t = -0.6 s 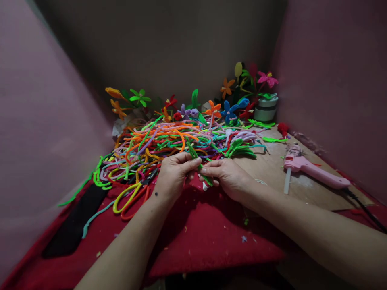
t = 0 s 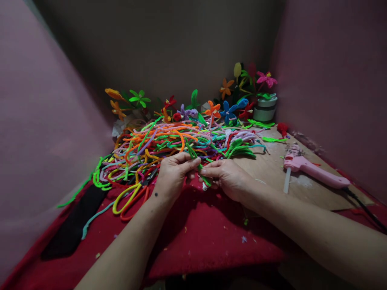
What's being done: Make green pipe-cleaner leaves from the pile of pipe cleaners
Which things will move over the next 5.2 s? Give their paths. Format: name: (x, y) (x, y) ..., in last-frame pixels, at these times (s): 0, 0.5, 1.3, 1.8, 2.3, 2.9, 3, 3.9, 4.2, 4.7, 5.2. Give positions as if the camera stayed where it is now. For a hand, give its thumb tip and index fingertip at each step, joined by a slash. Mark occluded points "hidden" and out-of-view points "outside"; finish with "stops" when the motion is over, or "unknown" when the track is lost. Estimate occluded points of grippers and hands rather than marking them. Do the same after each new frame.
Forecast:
green pipe-cleaner leaf: (199, 165) (201, 164) (202, 169) (196, 177) (202, 165) (201, 164) (200, 164) (199, 167) (200, 169) (200, 169) (202, 170)
left hand: (204, 160)/(197, 167) (200, 163)/(200, 164) (195, 178)/(193, 184) (200, 174)/(187, 180) (201, 168)/(199, 172) (199, 162)/(198, 168) (197, 161)/(198, 166) (200, 167)/(199, 172) (199, 169)/(198, 173) (202, 166)/(198, 170) (203, 164)/(201, 166)
right hand: (200, 173)/(206, 178) (203, 170)/(209, 173) (202, 181)/(206, 185) (207, 178)/(203, 185) (204, 172)/(206, 175) (202, 170)/(204, 175) (201, 170)/(207, 177) (206, 162)/(203, 164) (200, 174)/(207, 185) (198, 171)/(202, 183) (197, 175)/(200, 185)

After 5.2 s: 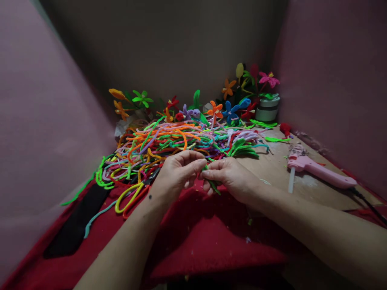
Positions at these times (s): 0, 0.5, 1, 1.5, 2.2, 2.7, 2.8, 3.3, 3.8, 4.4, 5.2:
green pipe-cleaner leaf: (206, 169) (202, 172) (202, 176) (205, 164) (213, 155) (208, 158) (208, 158) (205, 161) (207, 158) (208, 160) (211, 157)
left hand: (206, 163)/(204, 165) (204, 163)/(201, 174) (203, 168)/(200, 177) (203, 162)/(202, 163) (207, 171)/(221, 170) (206, 169)/(210, 172) (206, 170)/(210, 172) (203, 173)/(204, 177) (207, 174)/(213, 169) (212, 170)/(204, 171) (214, 166)/(207, 167)
right hand: (201, 174)/(203, 184) (199, 177)/(202, 185) (201, 183)/(202, 187) (203, 170)/(207, 174) (211, 164)/(211, 162) (213, 167)/(218, 172) (213, 168)/(213, 173) (210, 170)/(205, 175) (212, 170)/(209, 175) (211, 170)/(213, 174) (208, 164)/(213, 164)

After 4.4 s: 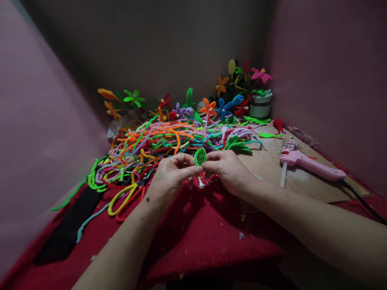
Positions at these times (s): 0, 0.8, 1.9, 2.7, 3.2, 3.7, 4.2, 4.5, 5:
green pipe-cleaner leaf: (200, 158) (202, 155) (203, 160) (208, 154) (208, 152) (207, 153) (197, 151) stops
left hand: (204, 168)/(196, 169) (205, 164)/(199, 166) (202, 174)/(200, 163) (203, 167)/(197, 171) (204, 168)/(199, 172) (203, 166)/(204, 173) (195, 160)/(195, 163) (194, 159)/(192, 161) (198, 163)/(196, 168)
right hand: (203, 168)/(205, 172) (199, 162)/(205, 162) (201, 166)/(206, 164) (205, 154)/(213, 158) (206, 152)/(210, 158) (205, 154)/(208, 160) (198, 162)/(207, 169) (199, 158)/(203, 158) (202, 157)/(204, 158)

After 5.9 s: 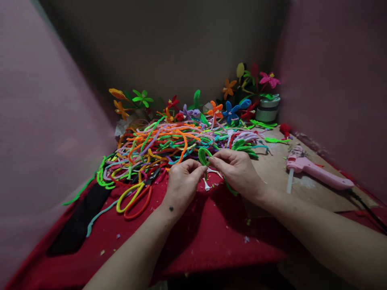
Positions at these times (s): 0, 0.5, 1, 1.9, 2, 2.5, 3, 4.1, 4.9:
green pipe-cleaner leaf: (204, 156) (208, 159) (213, 161) (212, 160) (207, 156) (206, 161) (203, 170) (204, 169) (212, 156)
left hand: (205, 167)/(204, 176) (208, 170)/(208, 176) (209, 172)/(209, 178) (212, 170)/(209, 178) (209, 165)/(207, 174) (203, 159)/(203, 157) (205, 166)/(208, 163) (208, 166)/(202, 175) (206, 165)/(205, 171)
right hand: (212, 159)/(210, 168) (208, 159)/(207, 156) (212, 154)/(217, 159) (213, 152)/(216, 159) (211, 156)/(211, 163) (205, 164)/(212, 172) (202, 178)/(209, 185) (203, 180)/(213, 186) (209, 162)/(218, 171)

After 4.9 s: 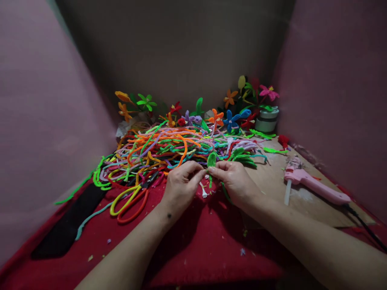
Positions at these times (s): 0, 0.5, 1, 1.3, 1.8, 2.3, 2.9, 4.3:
green pipe-cleaner leaf: (212, 162) (210, 160) (211, 163) (213, 160) (203, 167) (202, 175) (203, 180) (209, 164)
left hand: (206, 170)/(204, 176) (211, 172)/(207, 180) (212, 177)/(205, 178) (210, 169)/(205, 171) (207, 172)/(202, 176) (205, 172)/(202, 179) (203, 170)/(200, 174) (209, 177)/(206, 169)
right hand: (209, 167)/(216, 177) (206, 167)/(208, 171) (207, 169)/(208, 172) (209, 168)/(217, 174) (202, 179)/(210, 186) (206, 187)/(210, 190) (207, 186)/(214, 191) (208, 169)/(211, 169)

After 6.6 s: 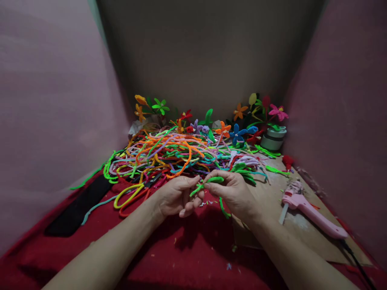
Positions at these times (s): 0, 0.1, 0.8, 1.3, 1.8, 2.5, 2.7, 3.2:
green pipe-cleaner leaf: (209, 182) (208, 184) (214, 179) (212, 180) (209, 185) (240, 166) stops
left hand: (199, 177)/(202, 196) (197, 183)/(203, 201) (205, 193)/(206, 192) (204, 193)/(200, 201) (206, 188)/(199, 196) (237, 167)/(233, 174) (238, 168)/(233, 174) (235, 174)/(229, 170)
right hand: (205, 185)/(205, 184) (205, 189)/(204, 188) (207, 185)/(210, 187) (208, 185)/(207, 186) (210, 184)/(203, 187) (197, 211)/(190, 208) (195, 213)/(190, 210) (192, 217)/(188, 212)

